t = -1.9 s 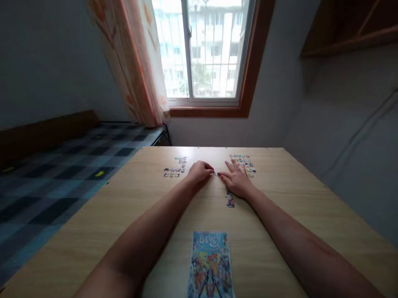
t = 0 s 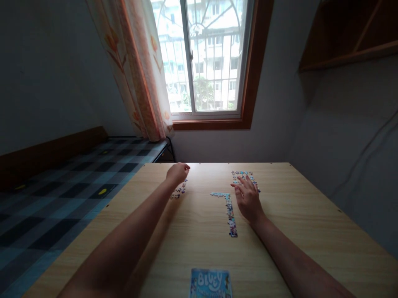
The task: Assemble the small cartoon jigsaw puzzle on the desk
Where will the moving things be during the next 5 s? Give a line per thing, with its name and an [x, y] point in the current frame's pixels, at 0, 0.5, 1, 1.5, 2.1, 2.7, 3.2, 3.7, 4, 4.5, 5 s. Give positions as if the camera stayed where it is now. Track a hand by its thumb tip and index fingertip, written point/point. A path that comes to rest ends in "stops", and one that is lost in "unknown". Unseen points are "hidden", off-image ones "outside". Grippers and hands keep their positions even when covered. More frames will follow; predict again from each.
light blue jigsaw corner piece: [178, 176] [179, 175] [179, 173] [209, 188] [211, 192] [211, 193] stops
left hand: [189, 171]/[190, 170] [178, 179]/[179, 178] [180, 176]/[180, 175] [207, 187]/[210, 184] [211, 191]/[212, 189] [210, 192]/[211, 191] [210, 192]/[212, 193] [210, 192]/[212, 192] [209, 191]/[211, 192] [209, 191]/[211, 194] [212, 202]/[208, 210]
right hand: [237, 188]/[231, 186] [236, 188]/[230, 187] [236, 188]/[230, 187] [231, 194]/[227, 191] [230, 193]/[225, 188] [223, 202]/[218, 195] unknown

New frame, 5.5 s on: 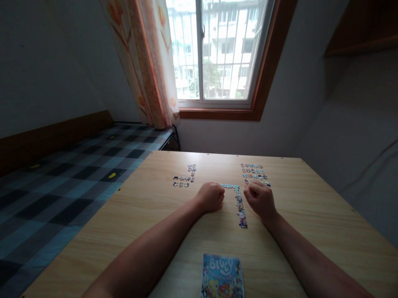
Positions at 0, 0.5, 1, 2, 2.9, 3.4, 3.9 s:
left hand: [220, 196]/[219, 202] [214, 180]/[215, 186] [212, 187]/[216, 188] [216, 198]/[220, 200] [235, 194]/[218, 206] [234, 206]/[224, 212] [231, 197]/[217, 201]

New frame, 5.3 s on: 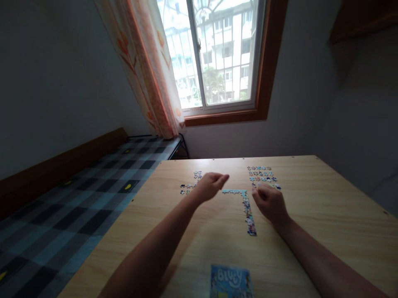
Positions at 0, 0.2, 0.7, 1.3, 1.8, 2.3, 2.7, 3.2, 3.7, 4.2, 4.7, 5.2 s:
blue patterned jigsaw piece: [196, 172] [196, 172] [197, 171] [197, 166] [226, 211] [226, 212] [226, 212] [222, 207] [216, 198] [211, 189] [206, 181] [206, 181]
left hand: [229, 175]/[219, 189] [199, 159]/[199, 162] [196, 172]/[197, 171] [200, 167]/[196, 167] [225, 209]/[231, 209] [220, 210]/[229, 208] [221, 212]/[230, 211] [219, 209]/[222, 209] [217, 205]/[217, 206] [214, 196]/[208, 185] [199, 178]/[197, 174] [199, 174]/[200, 171]

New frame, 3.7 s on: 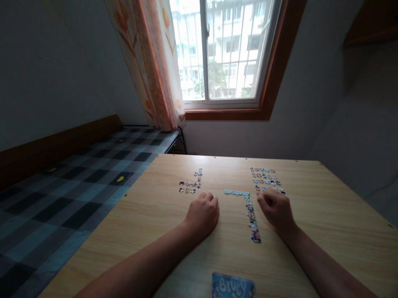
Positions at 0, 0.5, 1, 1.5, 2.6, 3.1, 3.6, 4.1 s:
blue patterned jigsaw piece: [217, 199] [211, 189] [206, 181] stops
blue patterned jigsaw piece: [200, 170] [200, 170] [200, 170] [199, 169] [225, 193] stops
left hand: [218, 207]/[217, 207] [214, 196]/[208, 185] [199, 177]/[197, 172] [199, 172]/[199, 169] [224, 194]/[228, 192] [224, 194]/[227, 191] [225, 194]/[227, 194] [224, 190]/[227, 189]

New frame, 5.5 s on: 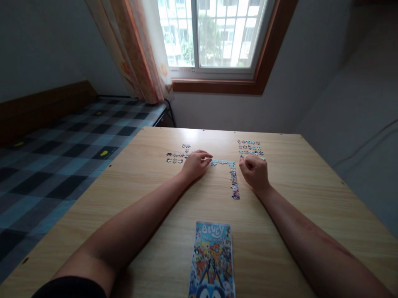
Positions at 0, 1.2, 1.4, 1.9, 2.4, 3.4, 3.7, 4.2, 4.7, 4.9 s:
blue patterned jigsaw piece: [191, 151] [191, 151] [191, 151] [191, 151] [191, 151] [195, 153] [196, 153] [211, 161] [211, 165] [212, 165]
left hand: [210, 159]/[213, 158] [182, 140]/[185, 141] [168, 144]/[173, 141] [164, 146]/[172, 145] [183, 149]/[187, 145] [195, 155]/[194, 153] [195, 155]/[196, 153] [211, 160]/[211, 159] [211, 165]/[213, 163] [211, 166]/[214, 165]

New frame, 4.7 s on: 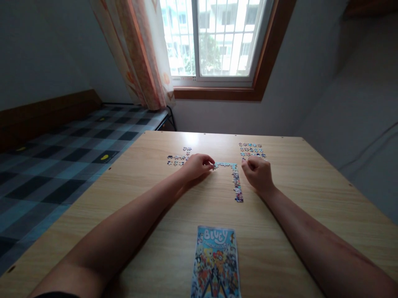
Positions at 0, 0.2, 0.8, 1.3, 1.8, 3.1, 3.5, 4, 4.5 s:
left hand: [213, 167]/[215, 166] [213, 168]/[216, 167] [212, 167]/[215, 164] [204, 163]/[212, 162] [209, 164]/[214, 165] stops
right hand: [245, 161]/[255, 172] [244, 161]/[254, 172] [243, 161]/[253, 172] [230, 168]/[231, 169] [217, 170]/[216, 168] [216, 169]/[216, 170] [216, 169]/[214, 170] [215, 168]/[213, 170] [219, 163]/[218, 165]

